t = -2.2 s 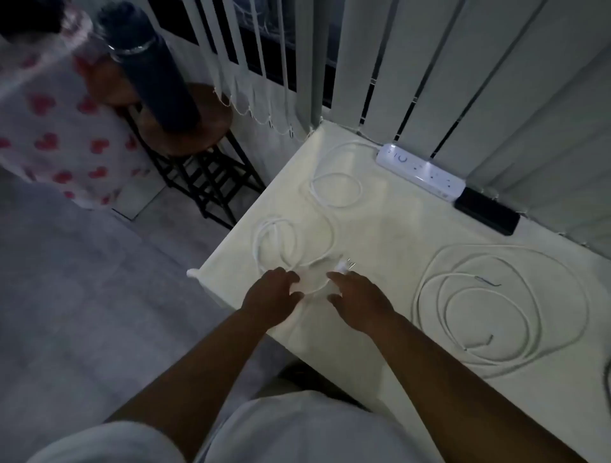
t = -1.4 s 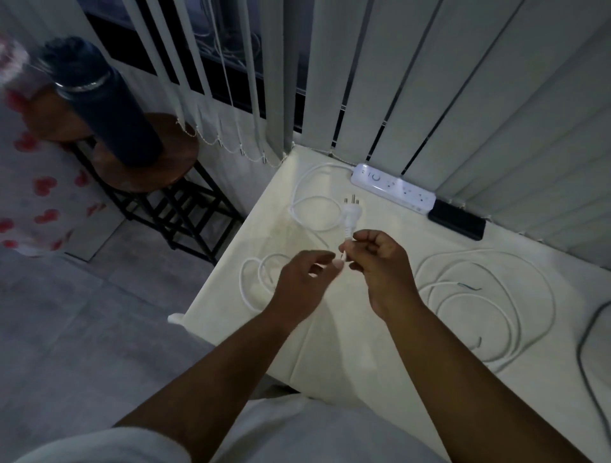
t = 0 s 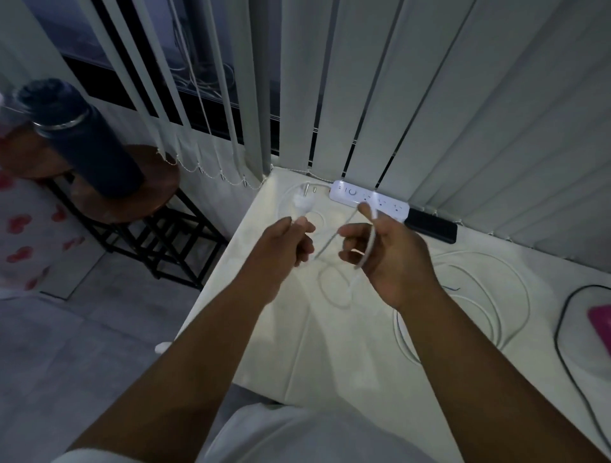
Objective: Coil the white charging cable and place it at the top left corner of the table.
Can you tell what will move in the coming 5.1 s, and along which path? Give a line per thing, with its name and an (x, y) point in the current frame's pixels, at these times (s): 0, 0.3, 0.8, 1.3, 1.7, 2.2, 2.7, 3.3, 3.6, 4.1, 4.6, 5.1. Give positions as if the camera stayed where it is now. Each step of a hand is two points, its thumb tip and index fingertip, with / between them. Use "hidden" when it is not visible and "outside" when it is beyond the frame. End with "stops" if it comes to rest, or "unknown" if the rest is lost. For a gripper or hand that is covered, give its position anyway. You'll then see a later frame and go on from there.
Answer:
white power strip cord with plug: (332, 239) (321, 219) (294, 235) (281, 226) (268, 230) (308, 215) (295, 213) (265, 228) (274, 220) (273, 212) (256, 221) (291, 220)
left hand: (303, 219)/(315, 234) (318, 206)/(331, 226) (273, 168)/(286, 176) (256, 144)/(274, 148) (219, 166)/(232, 168) (298, 191)/(312, 201) (284, 184)/(295, 197) (251, 202)/(263, 213) (270, 203)/(282, 211) (267, 186)/(278, 194) (247, 187)/(258, 195) (284, 195)/(295, 201)
right hand: (365, 220)/(353, 209) (314, 246)/(315, 250) (312, 307)/(319, 328) (281, 292)/(278, 291) (356, 264)/(354, 280) (326, 208)/(319, 196) (288, 261)/(291, 281) (306, 217)/(322, 230) (285, 217)/(276, 208) (282, 234)/(290, 242) (300, 209)/(303, 208) (298, 185)/(295, 188)

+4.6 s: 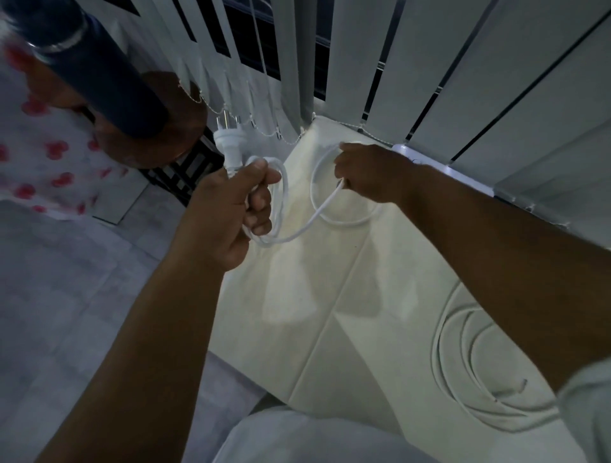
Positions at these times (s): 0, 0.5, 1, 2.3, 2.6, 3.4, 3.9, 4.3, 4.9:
white power strip cord with plug: (279, 199) (326, 200) (317, 173) (321, 167) (329, 160) (359, 144) (355, 143) stops
left hand: (261, 164)/(274, 180) (318, 169)/(333, 180) (307, 122)/(313, 126) (319, 143)/(318, 137) (324, 139)/(332, 140) (346, 135)/(334, 141) (342, 137)/(333, 125) (342, 142)/(330, 124) (333, 164)/(321, 151)
right hand: (340, 185)/(344, 183) (340, 157)/(335, 159) (326, 229)/(336, 241) (332, 191)/(330, 168) (344, 174)/(348, 169) (387, 140)/(385, 129) (382, 167)/(382, 140) (371, 180)/(381, 142) (376, 178)/(377, 148)

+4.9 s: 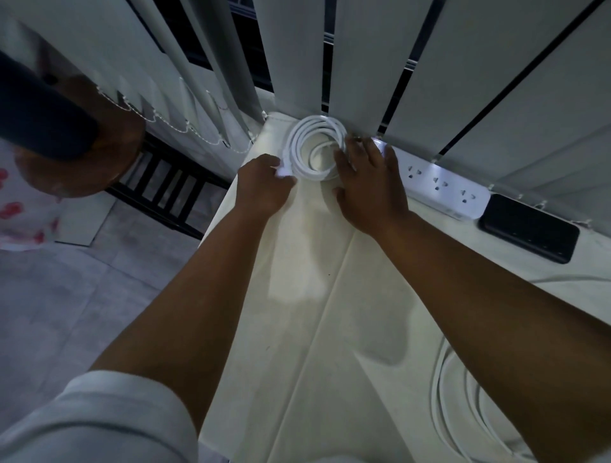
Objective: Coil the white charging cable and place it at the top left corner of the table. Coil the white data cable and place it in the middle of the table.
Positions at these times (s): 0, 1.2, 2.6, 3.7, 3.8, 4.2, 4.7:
white cable with bare wire ends: (477, 401) (477, 401) (477, 401) (477, 401) (477, 401) (477, 401) (589, 430)
left hand: (292, 174)/(277, 159) (318, 144)/(315, 137) (323, 192)/(297, 135) (373, 301)/(351, 242) (396, 335)/(381, 275) (450, 423)/(461, 406) (451, 417)/(459, 392)
right hand: (347, 186)/(345, 149) (343, 158)/(340, 152) (370, 205)/(389, 162) (426, 316)/(465, 281) (441, 361)/(480, 328) outside/(511, 461) outside

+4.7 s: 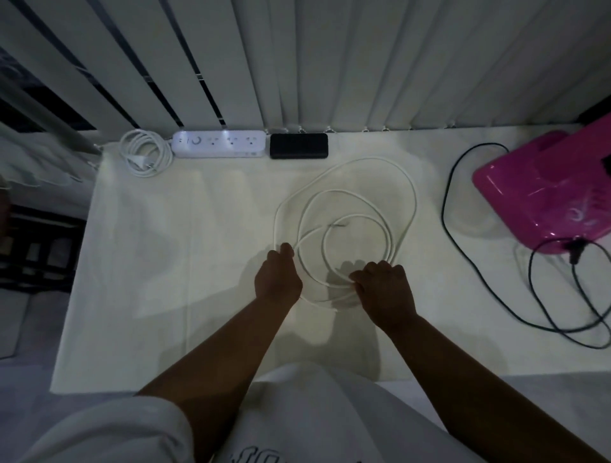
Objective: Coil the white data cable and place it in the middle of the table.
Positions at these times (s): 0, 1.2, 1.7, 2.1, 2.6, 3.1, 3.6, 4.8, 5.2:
white cable with bare wire ends: (346, 232) (346, 252) (347, 255) (339, 255) (332, 249) (327, 277) (303, 250) (283, 228) (323, 241)
left hand: (290, 275)/(290, 258) (228, 164)/(247, 170) (291, 216)/(316, 223) (271, 197)/(283, 213) (256, 211)/(247, 234) (284, 202)/(301, 228) (209, 161)/(217, 199) (194, 127)/(209, 191) (284, 177)/(282, 225)
right hand: (364, 289)/(360, 284) (386, 296)/(399, 312) (320, 254)/(315, 255) (300, 296)/(311, 325) (376, 230)/(373, 250) (285, 257)/(296, 268) (362, 295)/(382, 312) (363, 291)/(383, 303) (379, 210)/(368, 213)

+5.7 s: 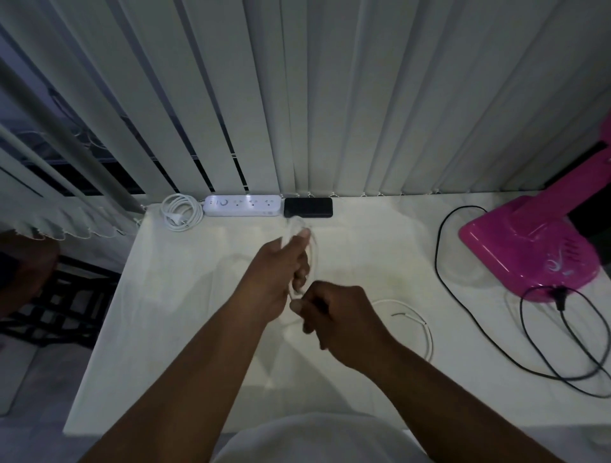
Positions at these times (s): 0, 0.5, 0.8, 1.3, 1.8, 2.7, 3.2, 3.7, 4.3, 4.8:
white cable with bare wire ends: (305, 267) (291, 258) (314, 271) (296, 262) (261, 241) (298, 259) (289, 240) (307, 271) (307, 262) (338, 280)
left hand: (302, 225)/(301, 252) (263, 201)/(273, 238) (298, 232)/(306, 260) (281, 219)/(284, 250) (234, 195)/(244, 224) (287, 220)/(287, 248) (261, 197)/(259, 231) (299, 224)/(299, 254) (305, 239)/(301, 252) (314, 251)/(306, 266)
right hand: (295, 303)/(306, 323) (369, 290)/(398, 310) (350, 247)/(345, 240) (308, 293)/(321, 314) (415, 285)/(420, 304) (306, 293)/(307, 306) (368, 312)/(378, 334) (384, 221)/(372, 228) (313, 280)/(313, 259) (353, 266)/(337, 251)

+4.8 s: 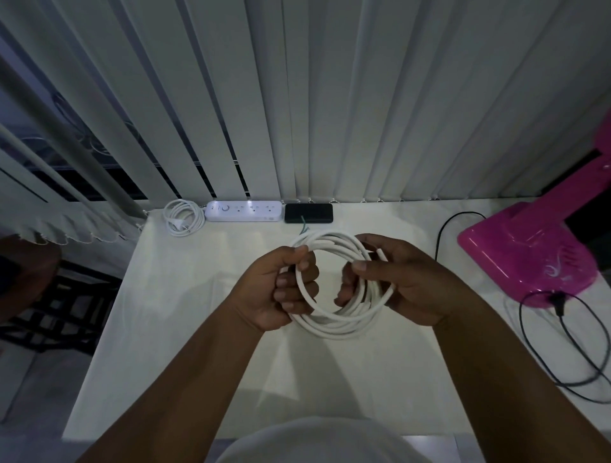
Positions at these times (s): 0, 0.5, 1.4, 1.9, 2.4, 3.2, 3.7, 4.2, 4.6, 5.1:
white cable with bare wire ends: (339, 284) (344, 293) (340, 282) (341, 279) (347, 264) (343, 266) (348, 253) (355, 239) (341, 253) (351, 271)
left hand: (316, 255)/(307, 270) (328, 262)/(324, 274) (323, 254)/(316, 238) (338, 262)/(316, 251) (298, 255)/(309, 266) (343, 269)/(326, 252) (333, 259)/(332, 240) (334, 253)/(345, 252) (314, 251)/(319, 247) (344, 254)/(344, 257)
right hand: (354, 270)/(338, 256) (338, 263)/(339, 270) (346, 259)/(340, 262) (346, 255)/(340, 257) (365, 238)/(358, 245) (363, 236)/(363, 253) (369, 225)/(367, 239) (387, 224)/(376, 239) (358, 265)/(346, 268) (372, 267)/(407, 233)

